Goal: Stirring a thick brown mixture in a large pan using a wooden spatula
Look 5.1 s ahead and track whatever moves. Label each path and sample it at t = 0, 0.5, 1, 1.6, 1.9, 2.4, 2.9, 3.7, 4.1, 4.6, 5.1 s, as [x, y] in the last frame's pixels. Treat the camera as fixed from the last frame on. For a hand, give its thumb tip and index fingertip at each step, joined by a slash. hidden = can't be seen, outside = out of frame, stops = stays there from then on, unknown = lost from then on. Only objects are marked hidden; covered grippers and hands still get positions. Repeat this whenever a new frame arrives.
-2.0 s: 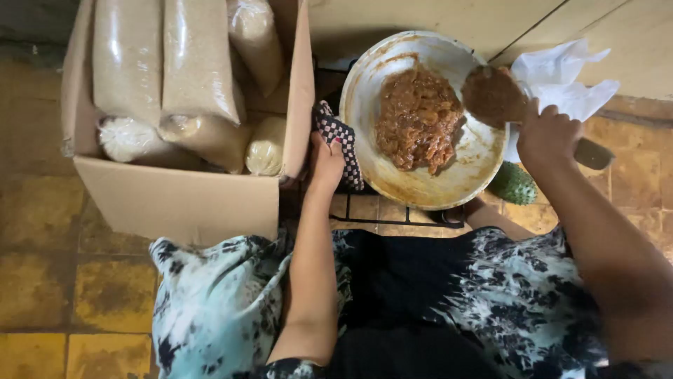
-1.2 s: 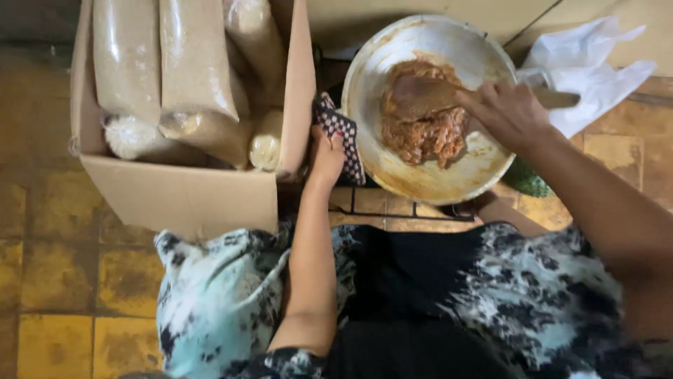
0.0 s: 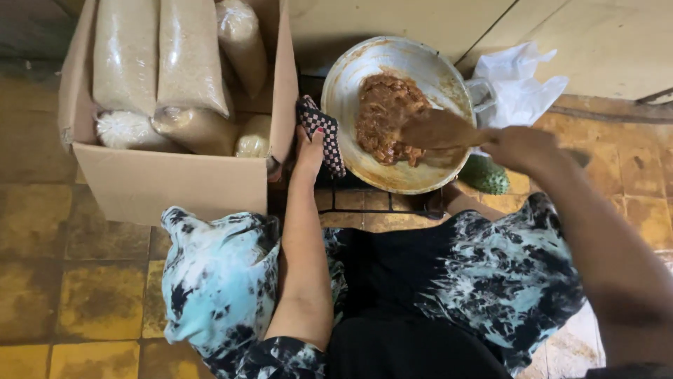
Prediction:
wooden spatula: [475, 136] [497, 134] [470, 130] [481, 117] [491, 107] [410, 161] [391, 122] [427, 145] [452, 146] [405, 122] [387, 131]
left hand: [317, 129]/[299, 122] [318, 131]/[305, 123] [319, 130]/[307, 124] [316, 137]/[298, 132] [315, 136]/[293, 132] [313, 130]/[299, 128] [309, 130]/[297, 124] [311, 131]/[301, 132] [310, 135]/[297, 128] [312, 138]/[305, 135] [313, 138]/[307, 136]
right hand: [477, 144]/[474, 139] [500, 137]/[508, 133] [464, 121]/[489, 132] [494, 119]/[501, 124] [513, 119]/[508, 103] [411, 165]/[416, 165] [401, 123]/[385, 132] [434, 143]/[415, 157] [455, 172]/[464, 168] [417, 128]/[418, 124] [399, 140]/[402, 133]

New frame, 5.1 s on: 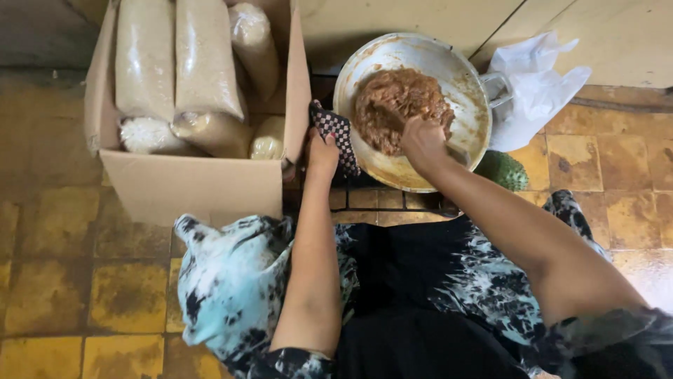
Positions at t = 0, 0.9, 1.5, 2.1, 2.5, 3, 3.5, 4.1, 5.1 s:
wooden spatula: [404, 124] [510, 104] [462, 153] [396, 120] [447, 149] [472, 145] [497, 132] [456, 123] [460, 122]
left hand: [329, 133]/[323, 131] [326, 137]/[320, 137] [331, 133]/[320, 127] [325, 131]/[311, 127] [321, 133]/[309, 126] [325, 133]/[311, 127] [332, 134]/[321, 128] [333, 136]/[325, 134] [329, 134]/[320, 129]
right hand: [416, 133]/[420, 125] [523, 115]/[543, 103] [459, 154]/[472, 152] [407, 122]/[395, 140] [456, 151]/[438, 156] [489, 152]/[455, 167] [507, 147]/[515, 136] [477, 130]/[485, 136] [482, 125]/[485, 134]

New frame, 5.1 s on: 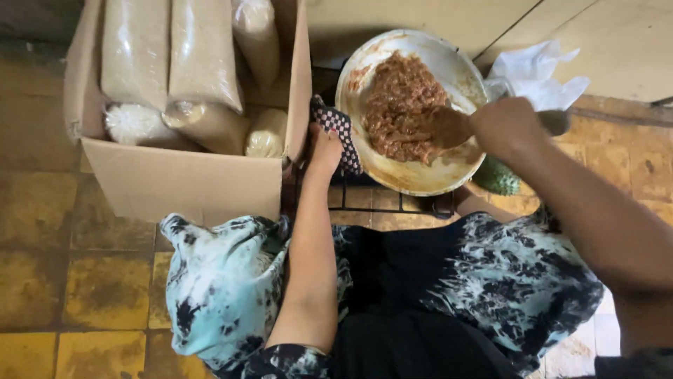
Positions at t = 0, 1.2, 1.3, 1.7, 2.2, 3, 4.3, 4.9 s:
wooden spatula: [465, 126] [439, 125] [418, 123] [467, 102] [524, 105] [409, 153] [479, 128] [407, 160]
left hand: [329, 129]/[318, 123] [335, 137]/[320, 125] [334, 137]/[317, 124] [334, 142]/[321, 126] [333, 138]/[319, 126] [335, 138]/[314, 123] [331, 134]/[310, 122] [335, 139]/[314, 119]
right hand: [487, 131]/[489, 140] [448, 139]/[455, 142] [432, 140]/[433, 144] [479, 107]/[487, 117] [544, 119]/[544, 109] [410, 165]/[417, 163] [492, 133]/[457, 153] [410, 167]/[406, 168]

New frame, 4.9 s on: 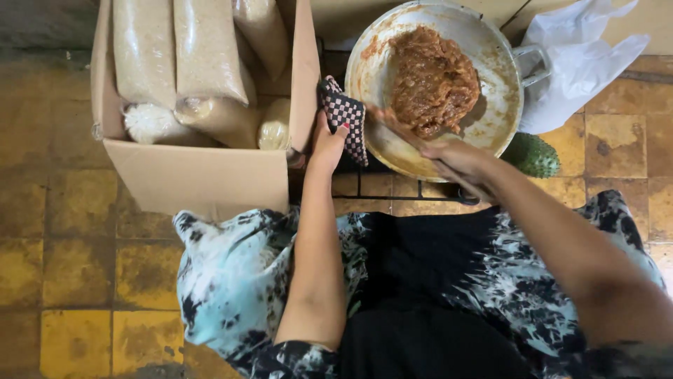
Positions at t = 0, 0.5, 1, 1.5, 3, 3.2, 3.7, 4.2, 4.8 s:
wooden spatula: [423, 144] [404, 90] [423, 73] [444, 137] [460, 80] [534, 63] [478, 142] [411, 98] [474, 163]
right hand: [426, 152]/[423, 153] [405, 89]/[399, 108] [421, 70]/[404, 81] [446, 133]/[433, 158] [479, 93]/[480, 84] [546, 75]/[557, 51] [482, 149]/[493, 149] [418, 94]/[396, 112] [483, 153]/[453, 167]

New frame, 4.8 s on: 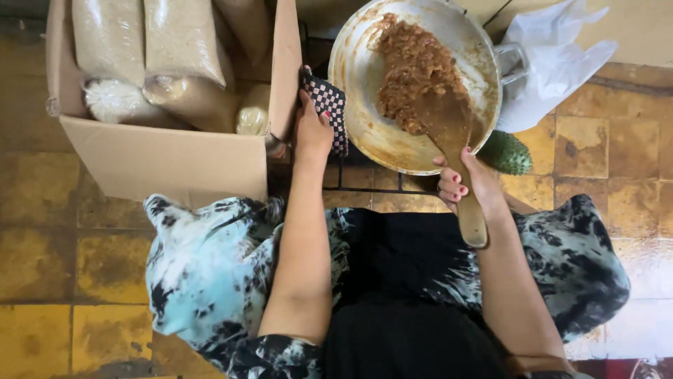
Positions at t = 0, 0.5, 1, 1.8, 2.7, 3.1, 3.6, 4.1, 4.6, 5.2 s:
wooden spatula: [457, 158] [495, 103] [431, 98] [472, 94] [433, 103] [437, 102] [447, 97] [422, 87] [409, 94] [435, 119]
left hand: [324, 115]/[302, 91] [319, 117]/[310, 96] [320, 119]/[312, 100] [314, 125]/[310, 116] [318, 122]/[312, 114] [317, 124]/[312, 109] [315, 118]/[310, 109] [318, 121]/[313, 111] [323, 119]/[320, 107] [317, 118]/[311, 110]
right hand: [467, 147]/[438, 161] [498, 123]/[506, 127] [446, 104]/[446, 104] [507, 101]/[503, 117] [451, 103]/[455, 115] [451, 107]/[451, 116] [460, 105]/[463, 111] [437, 89]/[439, 91] [419, 95]/[419, 106] [457, 111]/[459, 126]

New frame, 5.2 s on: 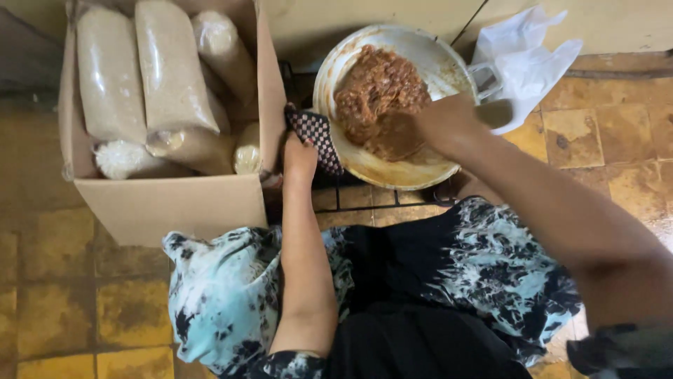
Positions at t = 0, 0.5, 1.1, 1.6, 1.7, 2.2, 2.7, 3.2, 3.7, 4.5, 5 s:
wooden spatula: [415, 128] [454, 114] [455, 99] [471, 109] [489, 99] [465, 142] [376, 124] [432, 155] [434, 140] [457, 137] [368, 118]
left hand: [306, 142]/[300, 135] [308, 142]/[297, 137] [306, 142]/[296, 137] [299, 143]/[287, 123] [300, 137]/[288, 121] [304, 135]/[299, 132] [302, 130]/[300, 129] [301, 139]/[293, 128] [301, 140]/[297, 135] stops
right hand: [435, 118]/[439, 132] [464, 126]/[475, 122] [477, 109]/[487, 114] [490, 118]/[485, 119] [502, 109]/[511, 104] [463, 149]/[476, 144] [377, 122]/[371, 139] [437, 146]/[421, 162] [443, 135]/[427, 157] [460, 147]/[474, 143] [370, 113]/[360, 130]

